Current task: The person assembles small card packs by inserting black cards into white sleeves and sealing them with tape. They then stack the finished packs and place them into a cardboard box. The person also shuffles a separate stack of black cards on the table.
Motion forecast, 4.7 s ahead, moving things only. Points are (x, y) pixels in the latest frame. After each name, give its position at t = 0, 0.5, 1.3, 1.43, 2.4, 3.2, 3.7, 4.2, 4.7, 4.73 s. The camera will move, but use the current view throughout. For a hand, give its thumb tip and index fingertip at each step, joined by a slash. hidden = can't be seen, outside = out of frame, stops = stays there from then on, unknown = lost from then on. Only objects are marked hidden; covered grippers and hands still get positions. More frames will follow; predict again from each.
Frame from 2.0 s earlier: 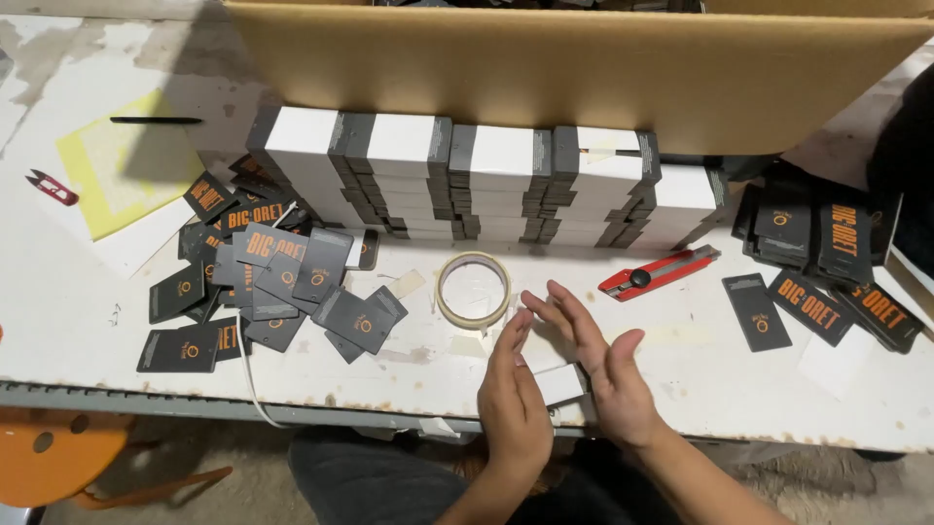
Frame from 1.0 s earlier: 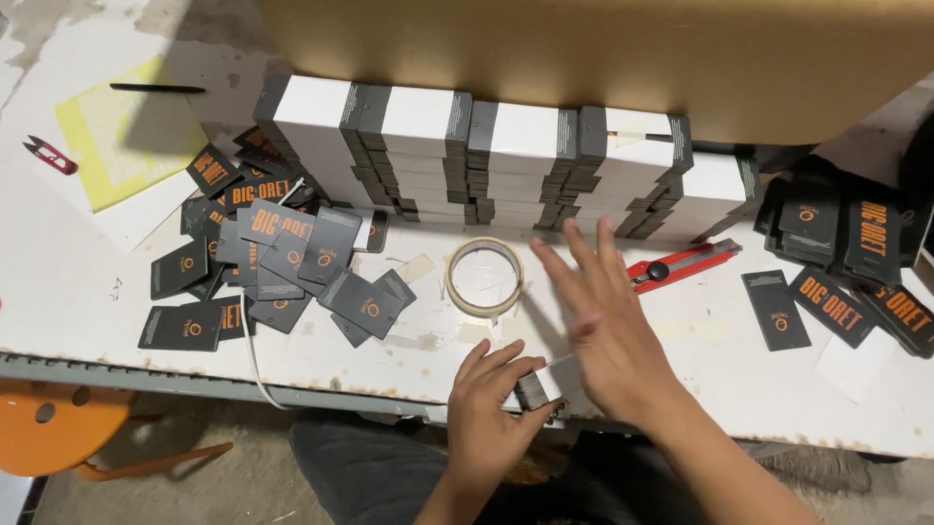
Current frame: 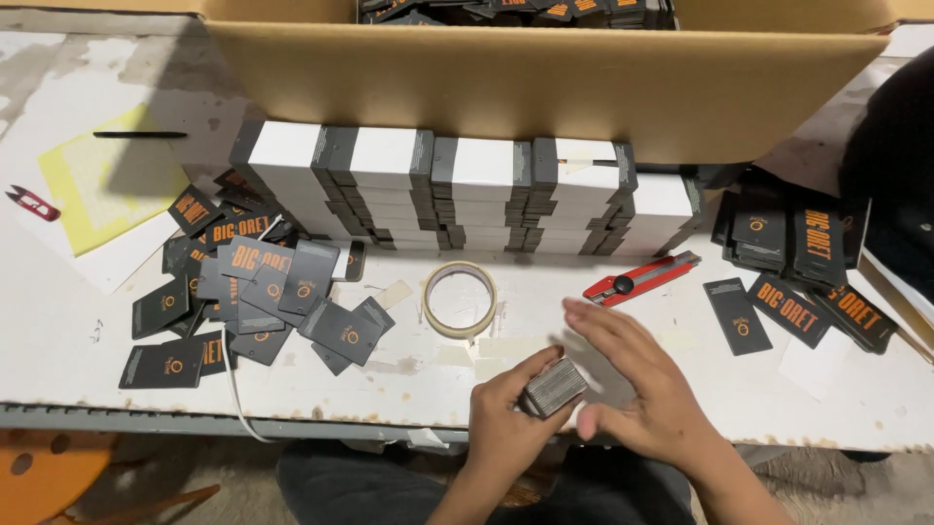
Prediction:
black card pack in white sleeve: (553, 388) (536, 402) hidden hidden (549, 382) (567, 375) (548, 387) stops
left hand: (578, 402)/(559, 351) (553, 402)/(556, 356) (547, 404)/(519, 416) (553, 402)/(531, 407) (559, 411)/(533, 367) (518, 387)/(517, 383) (560, 408)/(530, 360) (471, 371)/(509, 305) (540, 413)/(533, 377) (539, 412)/(534, 375)
right hand: (571, 433)/(569, 320) (528, 450)/(511, 344) (498, 338)/(463, 276) (487, 353)/(478, 333) (675, 326)/(594, 288) (474, 341)/(495, 350) (573, 389)/(553, 362) (637, 356)/(565, 301) (585, 395)/(577, 332) (586, 396)/(581, 330)

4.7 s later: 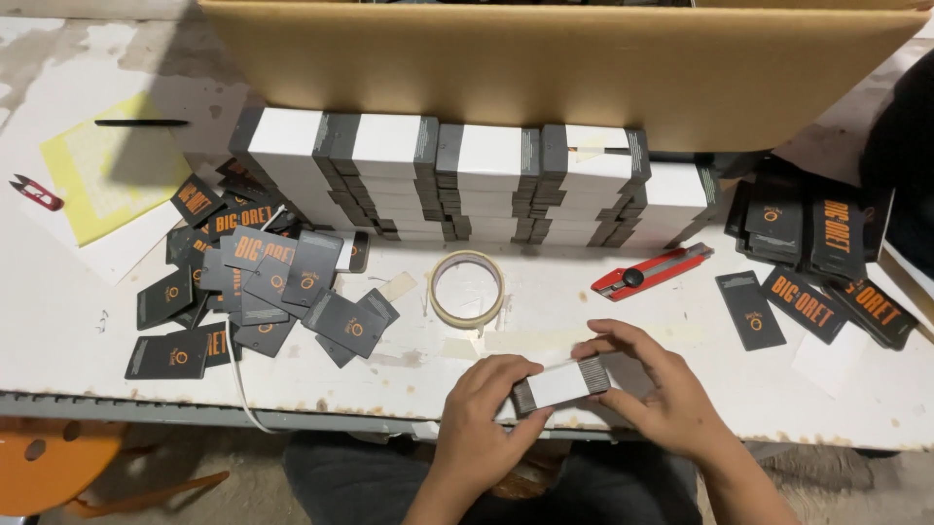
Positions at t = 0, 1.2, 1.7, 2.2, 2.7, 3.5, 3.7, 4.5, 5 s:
black card pack in white sleeve: (559, 385) (559, 381) (571, 376) (575, 386) (557, 389) (572, 383) (570, 380) (570, 381) (579, 391)
left hand: (546, 407)/(541, 369) (560, 411)/(518, 338) (560, 400)/(540, 362) (554, 405)/(554, 372) (574, 401)/(551, 364) (571, 417)/(542, 355) (558, 404)/(542, 358) (558, 404)/(538, 368) (556, 418)/(548, 375)
right hand: (594, 391)/(590, 323) (574, 393)/(557, 349) (583, 394)/(580, 334) (596, 402)/(613, 312) (573, 399)/(579, 334) (575, 403)/(573, 331) (562, 412)/(563, 329) (569, 415)/(575, 319) (602, 410)/(623, 313)

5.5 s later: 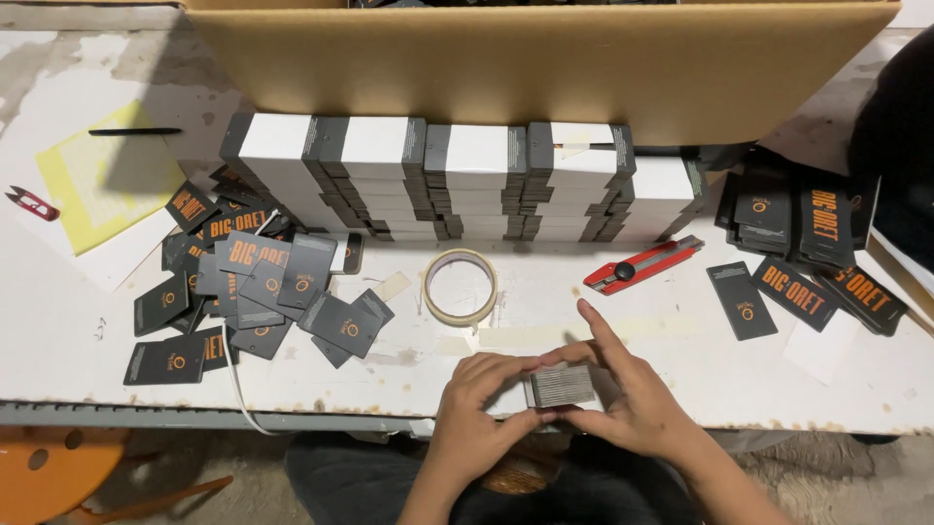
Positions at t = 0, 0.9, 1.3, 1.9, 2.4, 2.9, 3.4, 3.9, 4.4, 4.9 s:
black card pack in white sleeve: (560, 386) (563, 389) (563, 398) (564, 388) (566, 399) (708, 179) (680, 164) stops
left hand: (553, 414)/(541, 365) (542, 408)/(537, 371) (528, 411)/(542, 373) (553, 391)/(545, 361) (563, 399)/(566, 376) (506, 367)/(505, 342) (526, 384)/(520, 353) (532, 388)/(523, 358) (530, 384)/(526, 354) (536, 379)/(530, 354)
right hand: (557, 414)/(582, 301) (566, 410)/(564, 367) (576, 403)/(569, 372) (561, 452)/(566, 313) (590, 390)/(570, 342) (742, 187)/(758, 172) (655, 193)/(724, 159) (601, 222)/(677, 171) (666, 199)/(776, 154) (727, 213)/(743, 184)

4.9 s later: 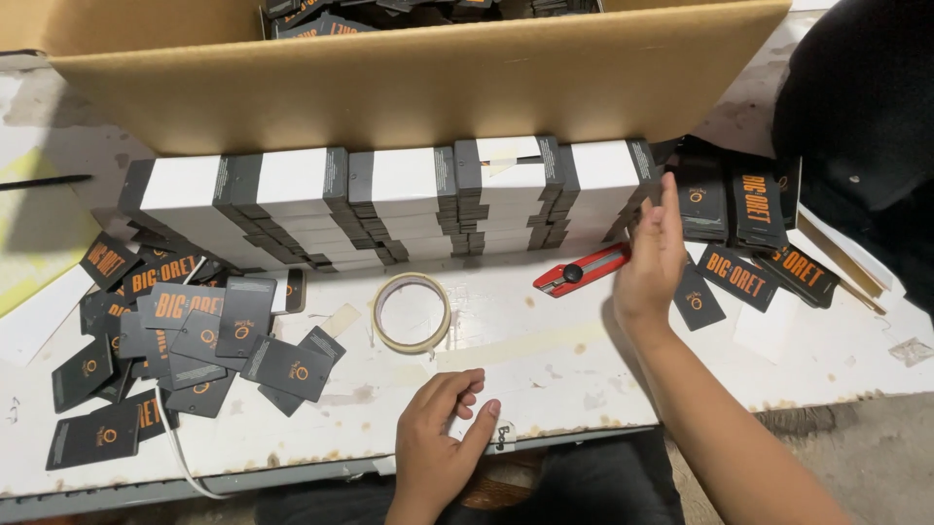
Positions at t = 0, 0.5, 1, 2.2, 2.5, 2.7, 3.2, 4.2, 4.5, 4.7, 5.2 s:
left hand: (492, 403)/(484, 378) (493, 406)/(485, 382) (147, 349)/(171, 285) (194, 249)/(218, 227) (160, 264)/(138, 224) (183, 264)/(166, 233) (200, 246)/(197, 220) (213, 230)/(169, 210) (205, 238)/(122, 236) (345, 235)/(320, 199) (506, 212)/(496, 158)
right hand: (659, 213)/(673, 181) (589, 224)/(646, 185) (636, 221)/(643, 186) (659, 224)/(642, 190) (659, 227)/(665, 170) (656, 227)/(658, 178) (642, 209)/(660, 172) (621, 204)/(665, 166) (606, 214)/(668, 163) (551, 211)/(556, 174) (549, 177)/(567, 143)

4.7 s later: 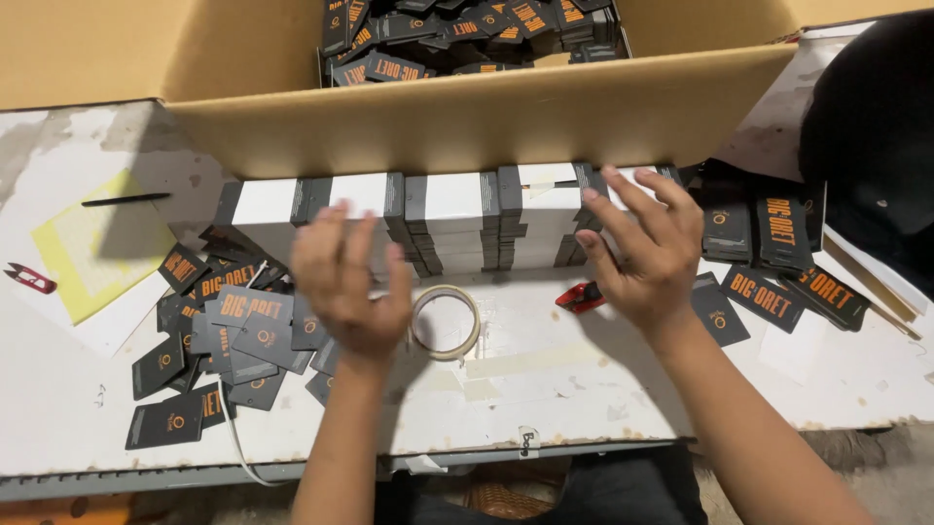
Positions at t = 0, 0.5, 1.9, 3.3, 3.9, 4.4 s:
black card pack in taped white sleeve: (549, 188) (551, 188) (564, 267) (520, 406) stops
short strip of masking tape: (541, 188) (543, 188) (555, 271) hidden hidden hidden
left hand: (395, 246)/(376, 216) (536, 228)/(528, 182) (509, 296)/(545, 224) (523, 429)/(506, 380) (522, 433)/(505, 382) (518, 435)/(502, 381)
right hand: (577, 228)/(581, 196) (575, 198)/(592, 169) (579, 278)/(603, 256) (509, 430)/(517, 416) stops

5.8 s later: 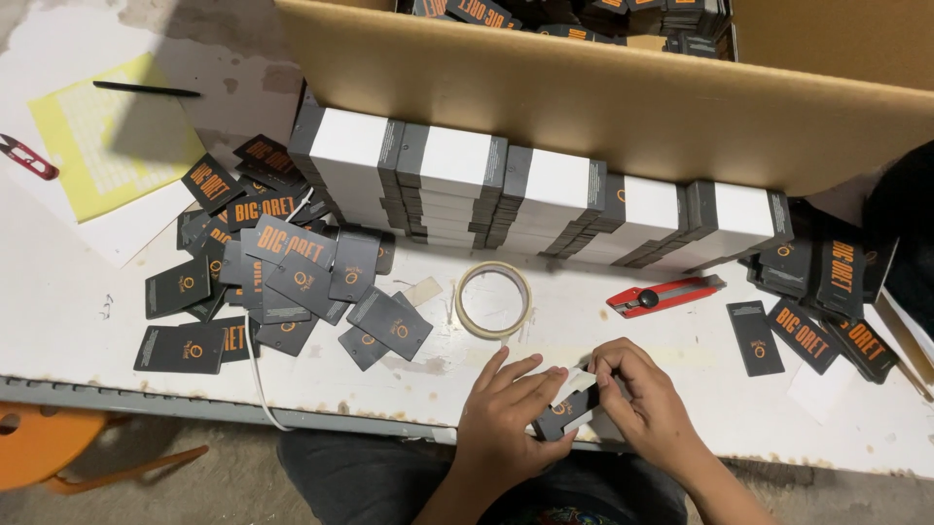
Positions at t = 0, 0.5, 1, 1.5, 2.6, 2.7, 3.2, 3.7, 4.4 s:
black card pack in taped white sleeve: (566, 403) (574, 400) (577, 397) (576, 400) (579, 388) (582, 390) (587, 393) (582, 392) (567, 397)
short strip of masking tape: (582, 365) (659, 357) (669, 379) hidden hidden hidden (663, 385) (653, 388) hidden
left hand: (574, 425)/(566, 374) (574, 424)/(566, 374) (584, 422)/(569, 370) (586, 424)/(572, 372) (580, 405)/(584, 379) (580, 405)/(584, 382) (575, 408)/(581, 385) (569, 408)/(577, 385) (566, 408)/(572, 385)
right hand: (604, 380)/(603, 390) (683, 356)/(683, 352) (679, 405)/(681, 395) (590, 420)/(599, 391) (578, 393)/(570, 381) (581, 396)/(571, 379) (665, 377)/(665, 360) (661, 383)/(650, 376) (576, 398)/(582, 403)

